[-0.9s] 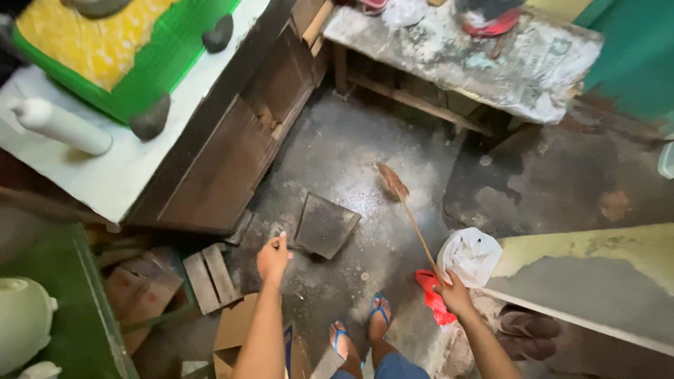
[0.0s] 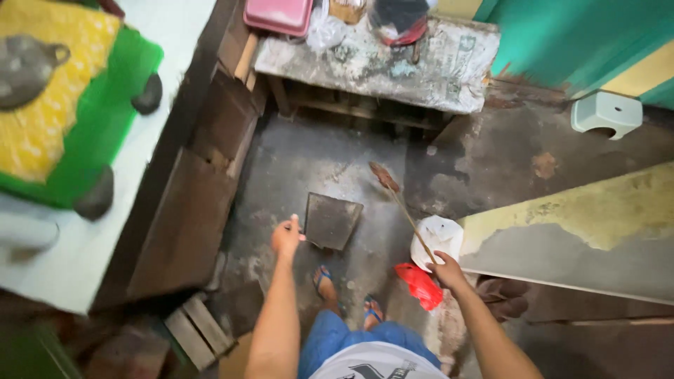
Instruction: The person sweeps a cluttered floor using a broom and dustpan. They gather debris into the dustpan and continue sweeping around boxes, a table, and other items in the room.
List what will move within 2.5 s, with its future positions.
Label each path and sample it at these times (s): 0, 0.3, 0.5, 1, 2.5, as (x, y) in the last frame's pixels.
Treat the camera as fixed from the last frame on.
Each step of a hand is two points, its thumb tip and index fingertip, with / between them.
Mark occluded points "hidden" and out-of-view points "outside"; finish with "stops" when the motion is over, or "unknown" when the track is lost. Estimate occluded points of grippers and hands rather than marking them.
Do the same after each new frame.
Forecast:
wooden-handled broom: (401, 206) (396, 192) (396, 190) (420, 189) (492, 168)
dark long-handled dustpan: (330, 222) (322, 199) (323, 188) (353, 171) (408, 134)
left hand: (295, 215)/(299, 227) (302, 191)/(303, 205) (308, 182)/(308, 195) (336, 164)/(332, 175) (391, 125)/(384, 133)
right hand: (422, 266)/(430, 254) (413, 250)/(422, 241) (410, 247)/(419, 239) (422, 238)/(430, 234) (456, 208)/(467, 205)

